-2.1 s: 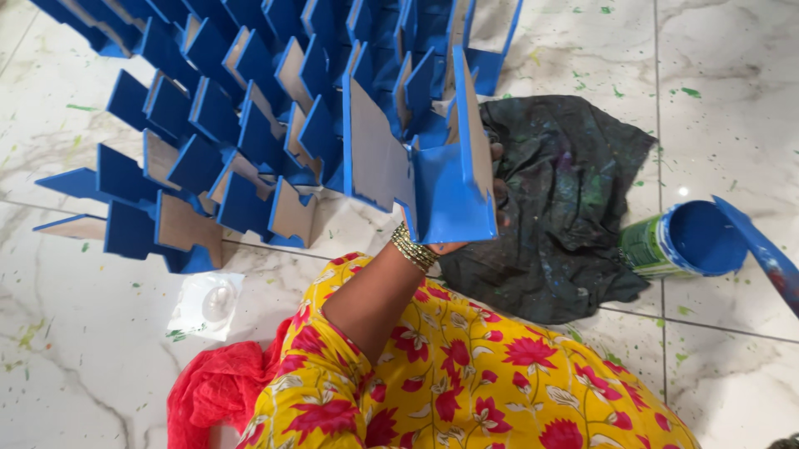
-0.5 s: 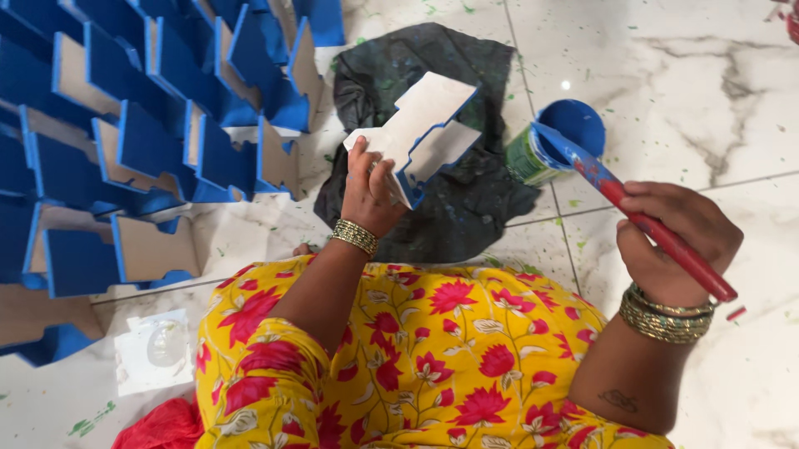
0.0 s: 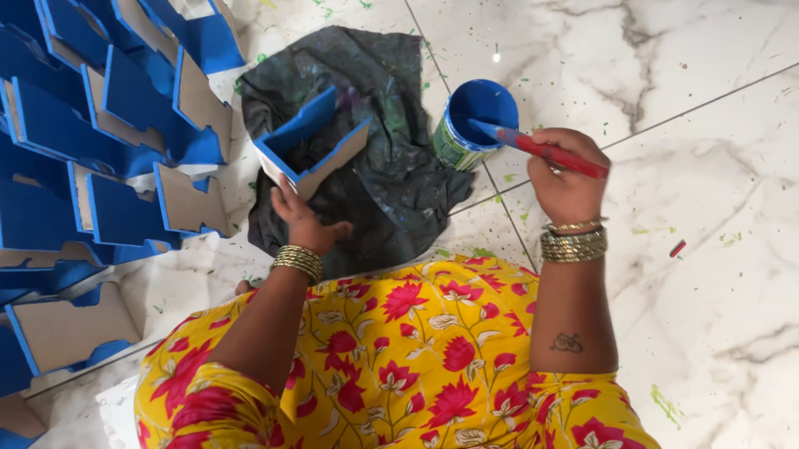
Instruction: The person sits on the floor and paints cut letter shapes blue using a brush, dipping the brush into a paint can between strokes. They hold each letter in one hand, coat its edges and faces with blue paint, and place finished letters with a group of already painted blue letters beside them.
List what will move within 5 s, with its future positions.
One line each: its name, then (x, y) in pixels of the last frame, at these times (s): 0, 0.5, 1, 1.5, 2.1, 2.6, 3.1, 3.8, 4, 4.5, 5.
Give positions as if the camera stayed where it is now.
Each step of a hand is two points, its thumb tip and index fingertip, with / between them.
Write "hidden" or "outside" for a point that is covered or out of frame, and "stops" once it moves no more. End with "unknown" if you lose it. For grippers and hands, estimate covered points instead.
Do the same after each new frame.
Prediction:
blue and white wooden cut-out piece: (310, 147) (322, 146) (324, 141) (330, 139) (354, 156) (354, 164) (341, 138) (293, 127) (293, 110) (308, 108) (323, 122)
red-handled paintbrush: (537, 146) (536, 149) (536, 147) (538, 148) (534, 148) (536, 147) (523, 137) (529, 141) (537, 152) (506, 199) (394, 262)
left hand: (356, 221)/(276, 164) (262, 149)/(281, 174) (265, 132)/(273, 117) (255, 134)/(279, 125) (300, 157)/(320, 177) (322, 169)/(328, 184) (305, 158)/(314, 165) (245, 165)/(276, 156) (242, 149)/(278, 144) (242, 144)/(277, 138) (253, 151)/(287, 145)
right hand: (538, 158)/(541, 140) (535, 155)/(537, 142) (536, 154)/(538, 139) (535, 153)/(537, 140) (532, 154)/(533, 141) (533, 152)/(538, 139) (517, 138)/(525, 123) (543, 116)/(542, 118) (558, 132)/(555, 131) (569, 212)/(559, 208) (403, 271)/(405, 268)

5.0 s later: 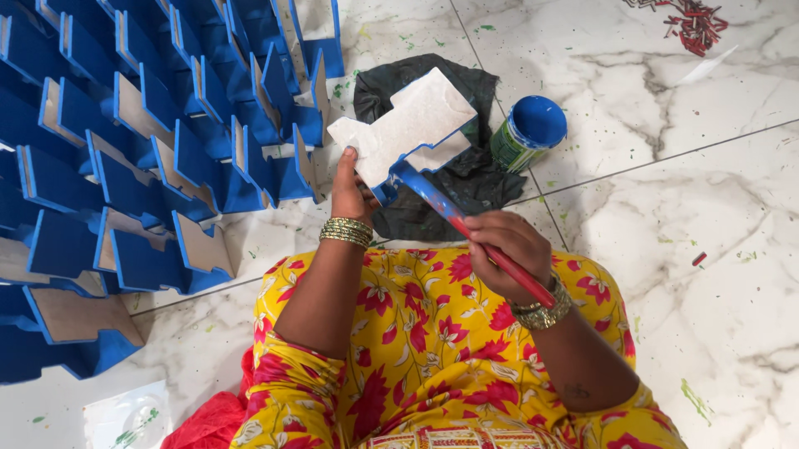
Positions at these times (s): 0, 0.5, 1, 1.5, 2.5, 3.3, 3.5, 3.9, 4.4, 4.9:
blue and white wooden cut-out piece: (403, 131) (396, 127) (413, 144) (416, 161) (391, 141) (397, 142) (379, 134) (391, 141) stops
red-handled paintbrush: (468, 229) (460, 216) (455, 223) (457, 235) (471, 243) (459, 243) (470, 247) (465, 245) (472, 242) (473, 244)
left hand: (349, 145)/(367, 149) (337, 144)/(359, 145) (350, 153)/(371, 155) (348, 166)/(371, 166) (334, 160)/(361, 161) (339, 163)/(358, 168) (325, 161)/(346, 160) stops
right hand: (474, 240)/(479, 233) (462, 227)/(461, 223) (452, 229)/(452, 225) (447, 233)/(447, 228) (469, 249)/(468, 245) (458, 254)/(458, 250) (474, 262)/(474, 262) (470, 260)/(469, 260) (476, 261)/(478, 261) (482, 263)/(483, 264)

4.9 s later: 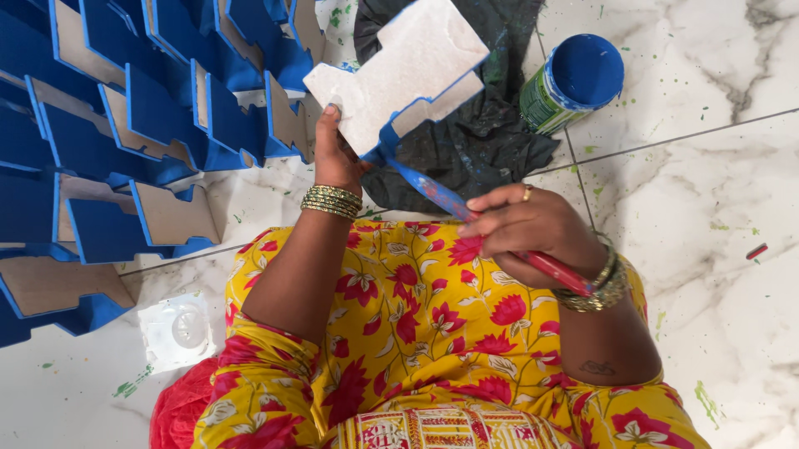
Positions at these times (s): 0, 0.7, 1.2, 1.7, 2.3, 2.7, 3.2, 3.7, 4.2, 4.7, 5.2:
blue and white wooden cut-out piece: (399, 77) (426, 88) (421, 86) (401, 77) (402, 79) (366, 67) (400, 89) (405, 96) (403, 96) (405, 96) (397, 92)
red-handled paintbrush: (484, 223) (487, 205) (483, 205) (504, 232) (475, 226) (527, 230) (650, 114) (606, 108) (664, 105) (661, 118) (669, 109)
left hand: (328, 106)/(354, 103) (353, 111)/(372, 121) (350, 112)/(373, 118) (335, 108)/(369, 111) (328, 104)/(366, 99) (305, 103)/(332, 96) (341, 114)/(354, 122) (347, 120)/(355, 121) (348, 119)/(354, 122) (349, 119)/(357, 121) (343, 115)/(356, 124)
right hand: (493, 247)/(494, 249) (477, 208)/(476, 212) (475, 206)/(476, 209) (499, 234)/(497, 237) (477, 239)/(471, 244) (516, 232)/(515, 237) (639, 121)/(645, 118) (598, 84)/(608, 86) (694, 90)/(697, 93) (713, 99)/(706, 107) (734, 105)/(726, 109)

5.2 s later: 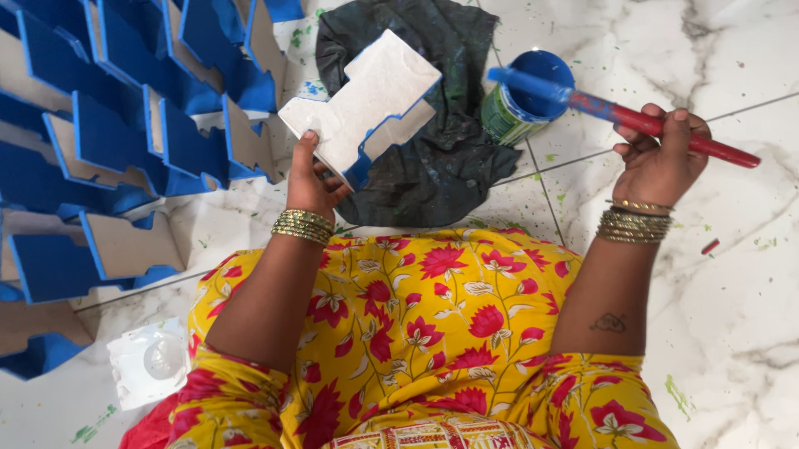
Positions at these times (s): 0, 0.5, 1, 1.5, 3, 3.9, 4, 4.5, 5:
blue and white wooden cut-out piece: (363, 109) (374, 109) (369, 104) (363, 106) (377, 112) stops
red-handled paintbrush: (622, 116) (488, 177) (474, 201) (471, 212) (465, 197) (482, 212) (465, 206) (474, 198) (474, 192)
left hand: (309, 133)/(325, 141) (321, 135)/(335, 139) (315, 135)/(330, 140) (307, 137)/(326, 142) (320, 140)/(332, 142) stops
right hand: (679, 110)/(673, 114) (497, 176)/(503, 170) (470, 211)/(482, 207) (462, 220)/(473, 214) (454, 206)/(465, 200) (473, 218)/(482, 212) (455, 215)/(463, 209) (465, 207)/(472, 202) (461, 200)/(469, 193)

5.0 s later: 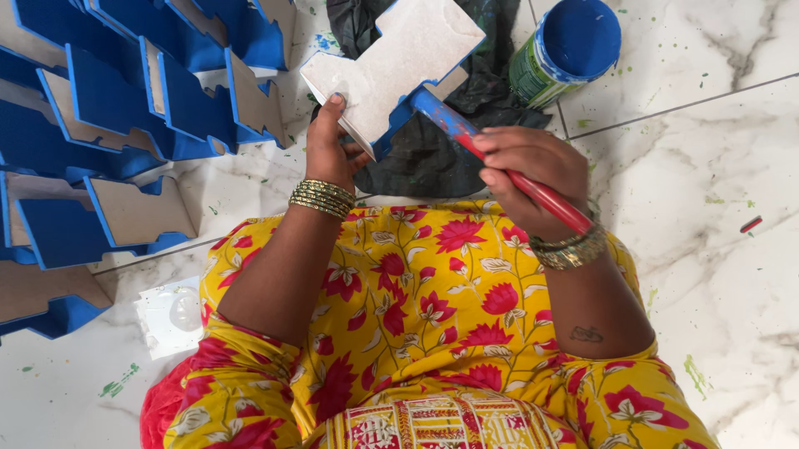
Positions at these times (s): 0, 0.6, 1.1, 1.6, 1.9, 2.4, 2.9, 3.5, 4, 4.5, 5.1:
blue and white wooden cut-out piece: (393, 72) (384, 66) (379, 64) (382, 66) (381, 72) (365, 81) (368, 81) (376, 73) (381, 62) (405, 69) (409, 87)
red-handled paintbrush: (499, 160) (503, 152) (502, 161) (518, 159) (655, 87) (598, 63) (677, 81) (688, 96) (721, 89) (568, 124) (519, 164)
left hand: (335, 97)/(349, 102) (327, 98)/(339, 101) (323, 95)/(336, 102) (325, 96)/(339, 102) (325, 99)/(336, 103) (316, 109)/(327, 116) (319, 106)/(329, 114) (324, 101)/(336, 108) (328, 88)/(340, 95) (349, 90)/(362, 102) (349, 106)/(364, 114)
right hand: (485, 168)/(494, 161) (494, 161)/(500, 152) (501, 172)/(509, 165) (522, 165)/(527, 158) (663, 85)/(669, 84) (605, 37)/(607, 42) (718, 65)/(713, 69) (708, 87)/(710, 93) (773, 85)/(783, 84) (593, 118)/(598, 110) (510, 156)/(517, 153)

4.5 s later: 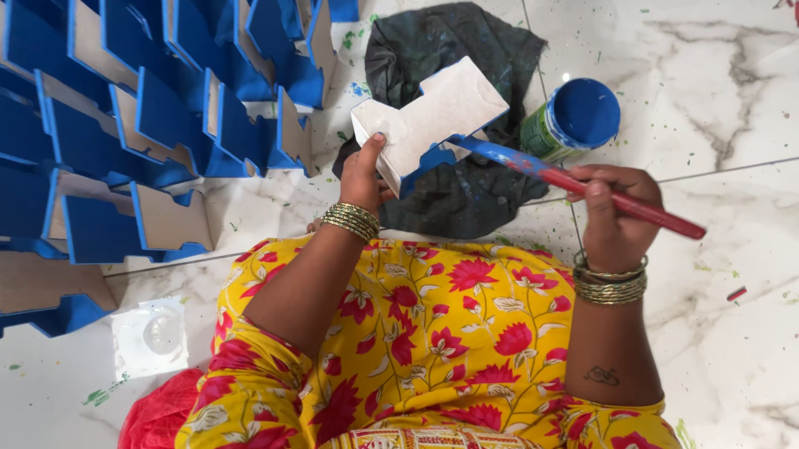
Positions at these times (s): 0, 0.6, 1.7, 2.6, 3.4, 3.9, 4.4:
blue and white wooden cut-out piece: (428, 122) (430, 138) (423, 133) (415, 130) (421, 131) (410, 127) (404, 123)
red-handled paintbrush: (574, 185) (530, 215) (521, 226) (512, 213) (524, 209) (541, 223) (521, 209)
left hand: (377, 135)/(385, 146) (375, 148)/(385, 157) (369, 145)/(380, 153) (364, 142)/(370, 149) (367, 144)/(378, 152) (360, 140)/(371, 150) (353, 137)/(362, 147)
right hand: (597, 182)/(601, 176) (523, 208)/(529, 205) (515, 223)/(520, 221) (512, 216)/(517, 211) (517, 206)/(522, 204) (536, 217)/(541, 215) (520, 212)/(523, 207)

